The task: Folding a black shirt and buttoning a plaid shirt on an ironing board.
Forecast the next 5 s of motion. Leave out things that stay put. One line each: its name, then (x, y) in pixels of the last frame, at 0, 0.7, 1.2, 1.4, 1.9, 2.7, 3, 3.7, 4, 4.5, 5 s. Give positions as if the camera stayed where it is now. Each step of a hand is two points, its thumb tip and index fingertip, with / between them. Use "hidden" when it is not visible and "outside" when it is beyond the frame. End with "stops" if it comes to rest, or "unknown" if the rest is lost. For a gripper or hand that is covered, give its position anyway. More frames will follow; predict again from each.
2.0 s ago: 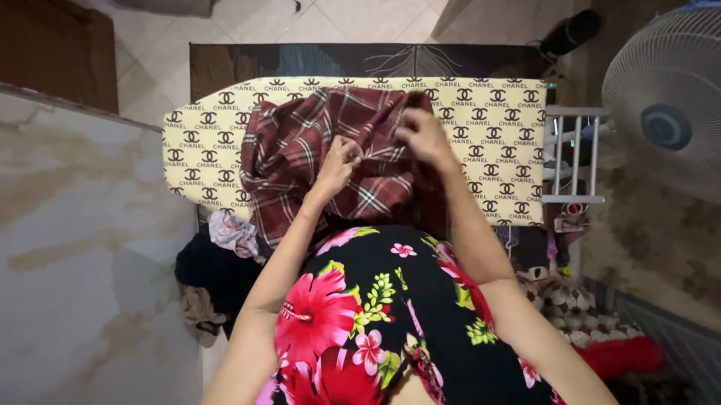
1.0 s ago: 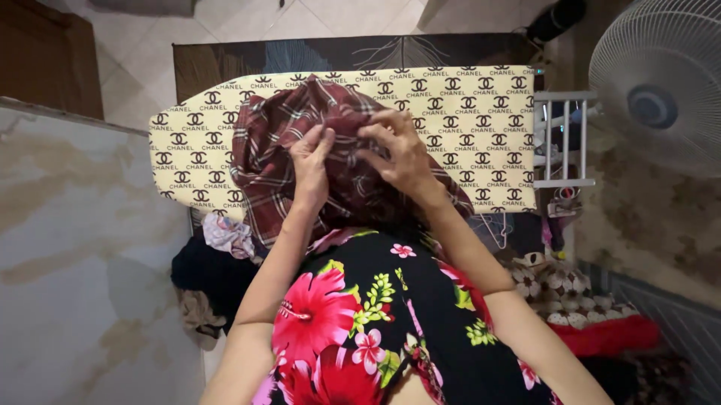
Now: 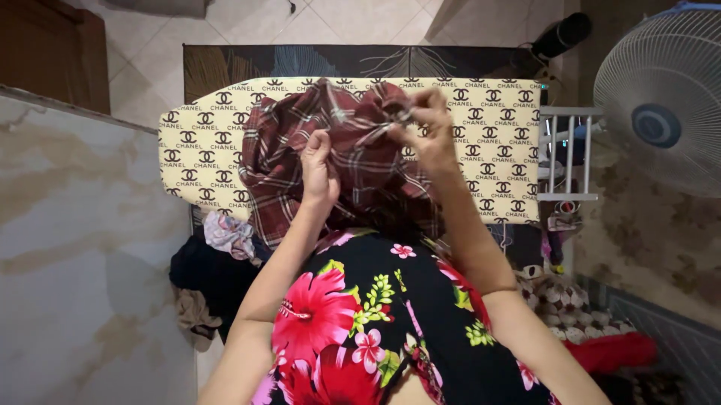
maroon plaid shirt: (340, 163) (341, 167) (339, 167) (340, 167) (339, 166) (341, 166) (340, 166) (339, 169) (340, 170) (340, 169) (355, 168)
left hand: (326, 137)/(333, 137) (341, 135)/(337, 133) (331, 133)/(335, 131) (330, 134)/(335, 132) (348, 145)/(350, 136) (353, 159)/(366, 145) (341, 134)/(356, 116) (371, 162)/(337, 157) (370, 164)/(364, 139) (360, 157)/(356, 149) (306, 121)/(284, 89)
right hand: (383, 138)/(389, 123) (368, 152)/(372, 133) (382, 152)/(376, 143) (371, 153)/(369, 145) (403, 151)/(403, 140) (420, 145)/(416, 141) (409, 150)/(416, 141) (419, 137)/(423, 136) (430, 128)/(435, 130) (422, 146)/(426, 141) (494, 135)/(497, 130)

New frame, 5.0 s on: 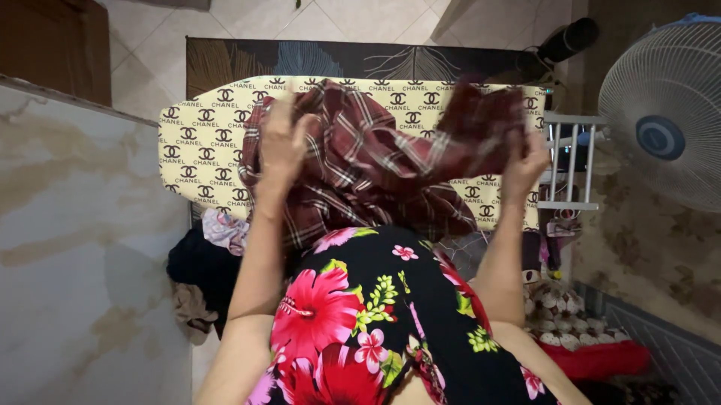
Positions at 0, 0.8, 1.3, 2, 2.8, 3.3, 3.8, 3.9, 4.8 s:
maroon plaid shirt: (360, 166) (375, 158) (397, 169) (382, 136) (307, 196) (381, 147) (402, 160) (399, 162) (350, 152)
left hand: (313, 117)/(292, 83) (339, 150)/(337, 133) (355, 138)/(360, 127) (322, 121)/(336, 120) (152, 183)/(156, 196) (233, 41)/(223, 29) (295, 139)/(290, 112) (289, 136)/(285, 116) (182, 64)/(183, 76)
right hand: (501, 139)/(505, 134) (365, 169)/(358, 153) (439, 178)/(432, 175) (399, 183)/(407, 168) (463, 173)/(465, 176) (559, 42)/(564, 41) (442, 148)/(451, 123) (454, 143)/(458, 124) (501, 37)/(501, 43)

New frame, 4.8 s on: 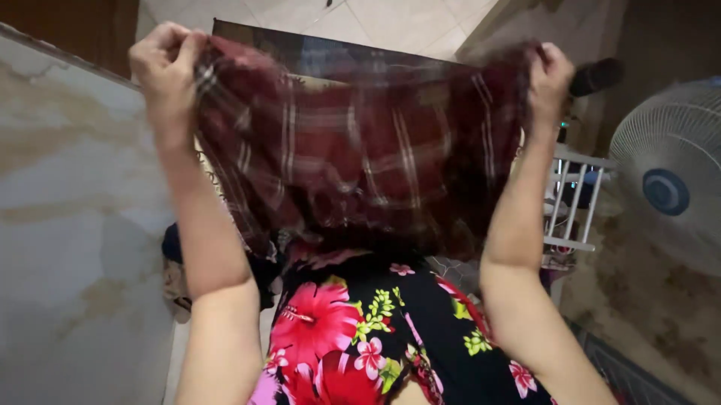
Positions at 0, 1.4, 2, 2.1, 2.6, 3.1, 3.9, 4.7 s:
maroon plaid shirt: (363, 152) (386, 161) (383, 158) (384, 158) (382, 160) (382, 158) stops
left hand: (204, 38)/(203, 51) (370, 142)/(355, 125) (350, 130)/(349, 132) (353, 135)/(352, 134) (363, 145)/(361, 142) (369, 144)/(367, 142) stops
right hand: (527, 56)/(525, 63) (385, 150)/(391, 144) (377, 132)/(384, 130) (377, 132)/(384, 129) (374, 141)/(376, 136) (374, 134)/(377, 133) (375, 141)/(379, 139) (378, 141)/(382, 138)

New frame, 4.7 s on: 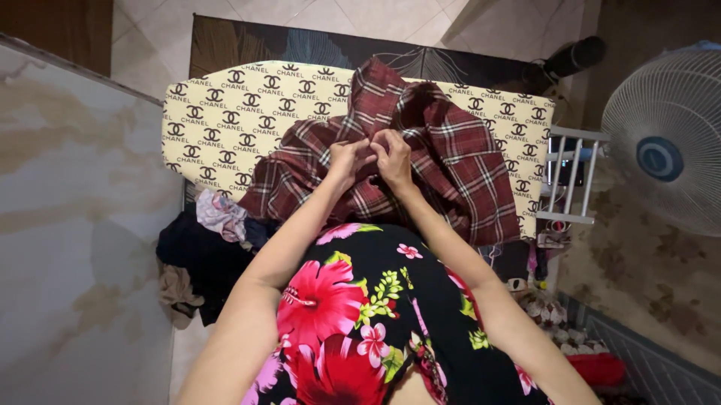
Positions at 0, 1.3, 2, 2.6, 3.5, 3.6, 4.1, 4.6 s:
left hand: (364, 141)/(365, 144) (369, 147)/(359, 154) (367, 152)/(368, 150) (371, 145)/(369, 149) (375, 153)/(370, 152) (376, 152)/(371, 151) (366, 141)/(364, 143) (311, 141)/(309, 131)
right hand: (372, 143)/(376, 140) (378, 146)/(382, 146) (377, 151)/(378, 145) (377, 151)/(381, 144) (383, 151)/(385, 147) (382, 151)/(384, 147) (385, 145)/(394, 133) (471, 130)/(471, 125)

